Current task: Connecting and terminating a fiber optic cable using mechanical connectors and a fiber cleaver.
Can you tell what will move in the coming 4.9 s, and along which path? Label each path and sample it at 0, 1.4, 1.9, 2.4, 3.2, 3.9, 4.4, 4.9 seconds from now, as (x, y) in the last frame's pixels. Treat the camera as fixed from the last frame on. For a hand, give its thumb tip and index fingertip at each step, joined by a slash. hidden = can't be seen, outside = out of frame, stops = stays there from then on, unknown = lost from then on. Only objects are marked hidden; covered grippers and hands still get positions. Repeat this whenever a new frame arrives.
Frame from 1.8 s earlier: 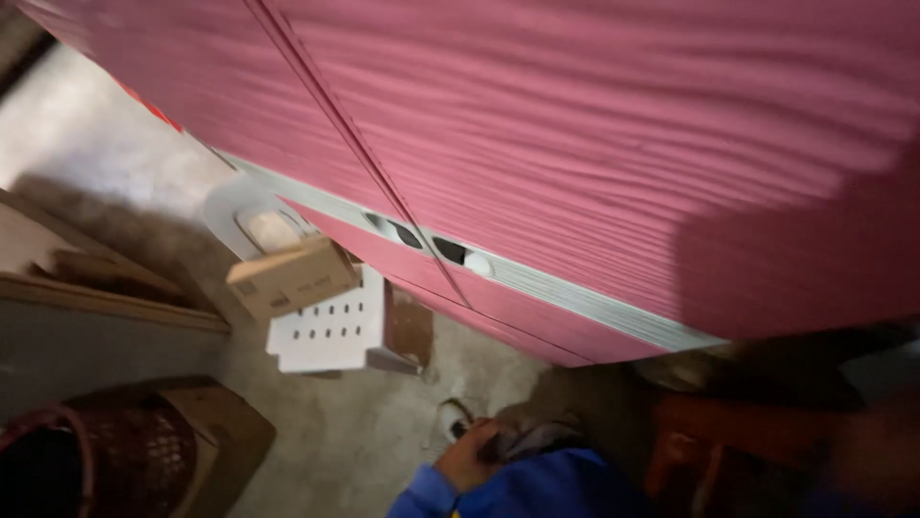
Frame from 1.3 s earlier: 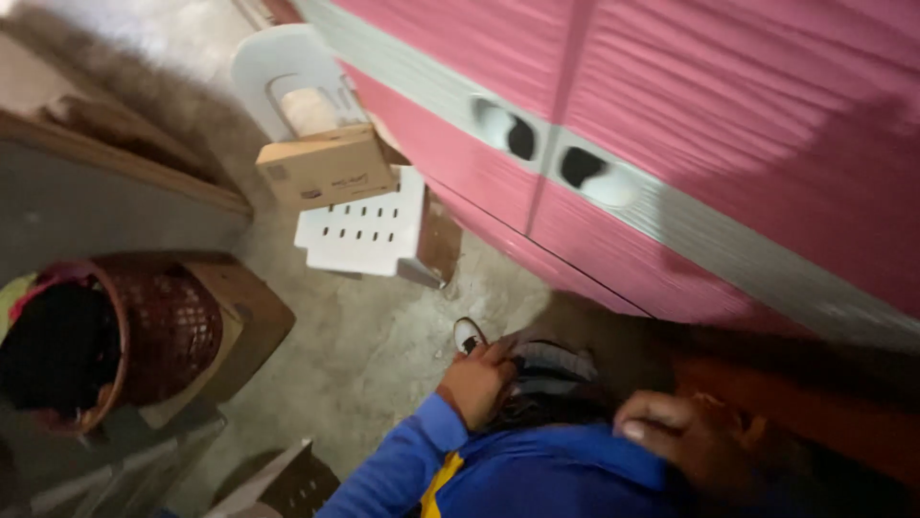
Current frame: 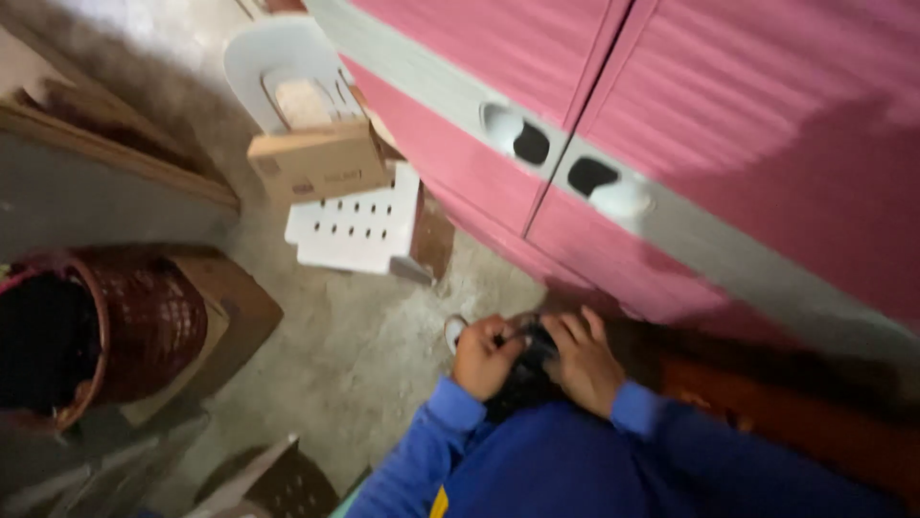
orange plastic fiber holder: hidden hidden hidden hidden (541, 326) (534, 307) (584, 263) (654, 201)
clear packet with green connector: hidden (523, 350) (521, 327) (511, 332) (521, 332) (515, 315) hidden hidden
orange fiber cleaver: hidden hidden hidden (581, 367) (594, 365) (608, 363) hidden hidden
left hand: (525, 344)/(513, 348) (538, 370)/(537, 346) (531, 338)/(528, 331) (540, 339)/(531, 336) (540, 341)/(527, 339) (535, 322)/(531, 323) unknown
right hand: (550, 371)/(550, 360) (593, 420)/(575, 409) (560, 366)/(546, 350) (581, 354)/(580, 347) (558, 352)/(542, 340) (604, 404)/(607, 354) outside unknown

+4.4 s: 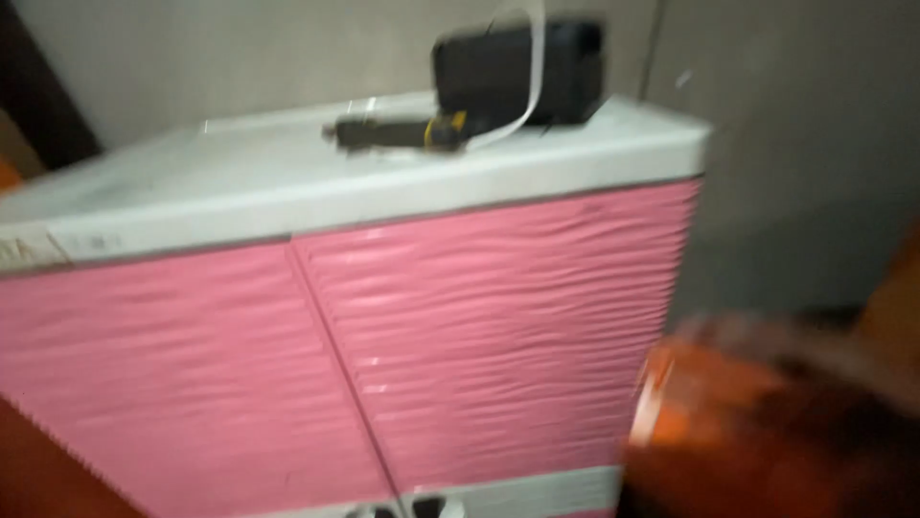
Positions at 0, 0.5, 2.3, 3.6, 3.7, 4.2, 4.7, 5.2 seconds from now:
black fiber optic cable: hidden hidden (851, 50) (868, 193) (858, 189) (852, 187) (815, 168) (812, 126)
orange plastic fiber holder: (466, 480) (479, 414) (668, 421) outside outside outside (775, 13) (758, 34)
clear packet with green connector: hidden hidden hidden outside outside outside (693, 11) (683, 31)
orange fiber cleaver: (697, 417) outside outside stops
right hand: (673, 343)/(688, 298) (653, 28)/outside (814, 84)/(809, 51) outside/(919, 231) outside/(902, 233) (918, 226)/(898, 229) (872, 191)/(855, 212) (861, 149)/(841, 162)

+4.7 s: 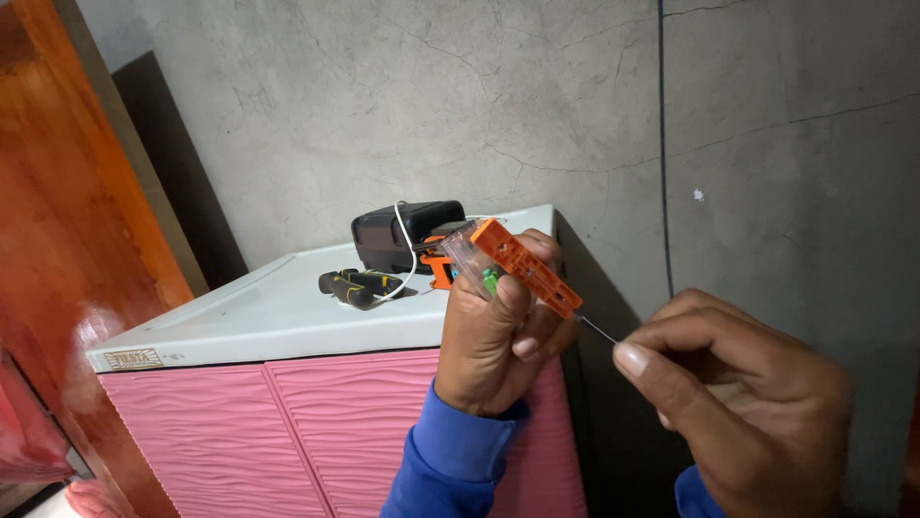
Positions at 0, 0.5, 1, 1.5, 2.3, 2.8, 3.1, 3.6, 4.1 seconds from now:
black fiber optic cable: (601, 332) (580, 312) (570, 311) (561, 302) (575, 302) (581, 304) (584, 313) (602, 332) (627, 298)
orange plastic fiber holder: (526, 268) (528, 273) (524, 274) (526, 271) (539, 268) (560, 281) (558, 287) (555, 285) (481, 312)
clear packet with green connector: (483, 270) (487, 275) (488, 279) (495, 281) (501, 301) (495, 295) (486, 297) (477, 289) (438, 288)
left hand: (495, 280)/(542, 254) (499, 282)/(541, 258) (497, 286)/(540, 262) (508, 290)/(551, 265) (463, 255)/(562, 266) (547, 283)/(572, 279) (539, 282)/(558, 277) (529, 273)/(547, 272) (496, 286)/(483, 287)
right hand: (633, 348)/(630, 360) (608, 326)/(601, 332) (594, 321)/(594, 340) (584, 312)/(594, 345) (591, 308)/(588, 310) (589, 308)/(592, 309) (597, 314)/(601, 316) (609, 338)/(627, 342) (641, 310)/(642, 307)

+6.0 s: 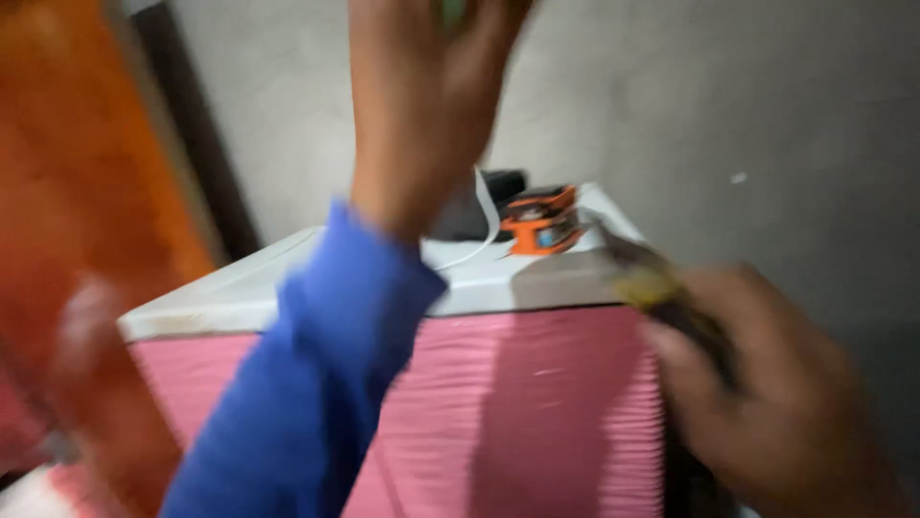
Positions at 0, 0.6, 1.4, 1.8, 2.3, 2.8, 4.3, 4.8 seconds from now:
black fiber optic cable: hidden (753, 282) (764, 294) (766, 302) (769, 310) (773, 309) hidden (519, 88)
orange plastic fiber holder: hidden (690, 292) (680, 292) (685, 301) (688, 311) (694, 310) hidden (400, 90)
clear packet with green connector: (453, 11) (650, 303) (646, 311) (653, 319) (657, 329) (660, 330) hidden (381, 108)
black and yellow cutting pliers: (658, 292) (819, 391) (816, 361) (811, 365) (809, 372) (809, 371) hidden (388, 265)
left hand: (504, 8)/(490, 29) (745, 299)/(746, 278) (746, 302)/(746, 296) (749, 310)/(745, 302) (752, 319)/(749, 306) (756, 318)/(753, 306) unknown
right hand: (620, 335)/(635, 287) (781, 419)/(825, 408) (778, 384)/(813, 361) (780, 386)/(815, 364) (771, 393)/(809, 373) (773, 393)/(808, 368) (400, 235)/(435, 225) (509, 250)/(520, 244)

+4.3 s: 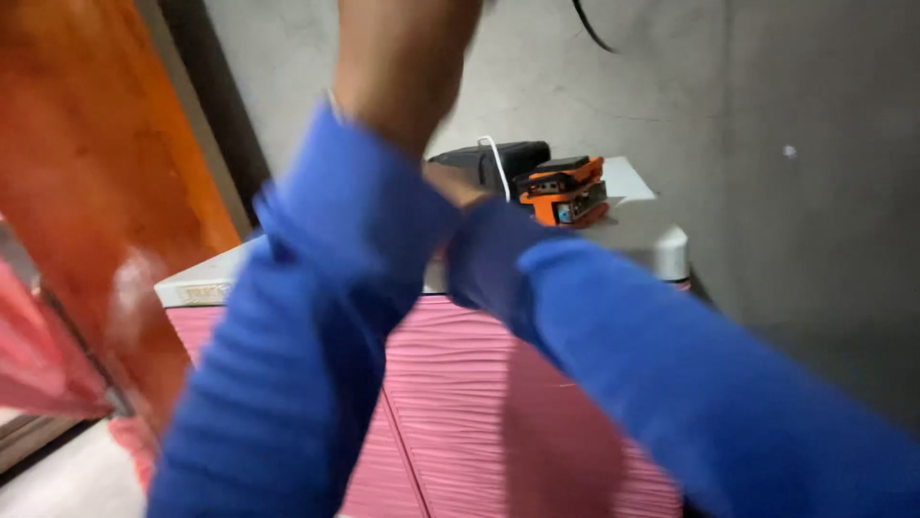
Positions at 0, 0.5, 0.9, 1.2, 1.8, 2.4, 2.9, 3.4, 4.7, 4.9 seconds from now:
black fiber optic cable: hidden (538, 128) (623, 244) (640, 261) (680, 274) (777, 338) (794, 340) (766, 339) (826, 305) (855, 305)
orange plastic fiber holder: hidden (432, 132) (524, 254) (540, 264) (586, 297) (711, 386) (742, 364) (720, 348) (784, 361) (767, 356)
clear packet with green connector: hidden (416, 148) (497, 241) (511, 251) (570, 312) (688, 386) (715, 381) (717, 381) (709, 366) (707, 372)
right hand: (431, 257)/(463, 249) (530, 273)/(541, 268) (629, 257)/(637, 248) (651, 271)/(655, 274) (705, 285)/(709, 291) (813, 357)/(809, 365) (825, 361)/(820, 364) (784, 359)/(779, 364) (846, 329)/(836, 341) (881, 334)/(863, 345)

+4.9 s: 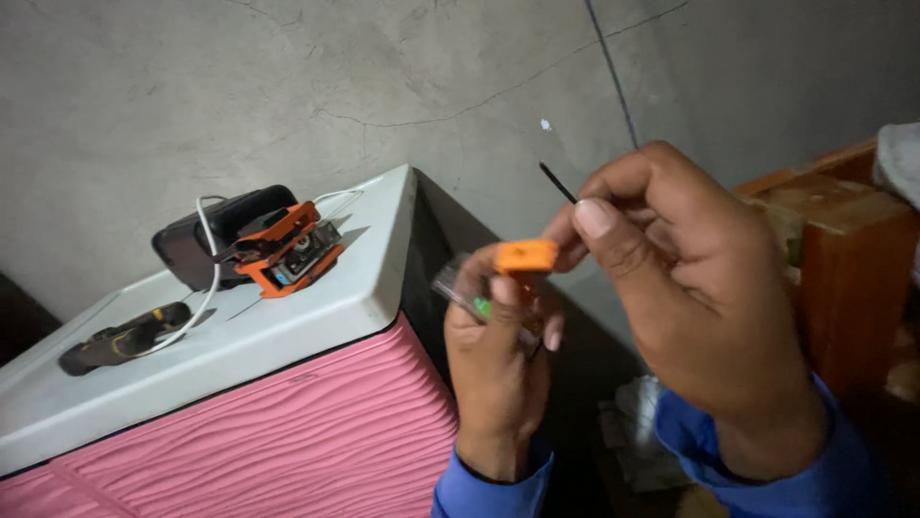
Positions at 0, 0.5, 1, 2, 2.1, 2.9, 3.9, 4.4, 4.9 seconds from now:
black fiber optic cable: (559, 184) (528, 278) (525, 282) (523, 286) (526, 288) (508, 270) (518, 254) stops
orange plastic fiber holder: (526, 259) (447, 238) (450, 235) (460, 244) (461, 244) (462, 246) (479, 238) stops
clear packet with green connector: (477, 302) (459, 281) (456, 279) (463, 288) (465, 288) (469, 286) (467, 287) (450, 272) (441, 255)
left hand: (505, 275)/(521, 251) (401, 250)/(435, 210) (404, 247)/(441, 207) (415, 256)/(454, 217) (414, 254)/(453, 215) (418, 255)/(453, 212) (436, 254)/(481, 217) (447, 233)/(487, 219) (449, 231)/(484, 222)
right hand: (587, 213)/(582, 228) (570, 303)/(572, 299) (564, 302)/(566, 305) (558, 304)/(563, 307) (563, 308)/(568, 313) (536, 287)/(538, 289) (529, 262)/(533, 266) (523, 253)/(534, 256) (520, 265)/(538, 269)

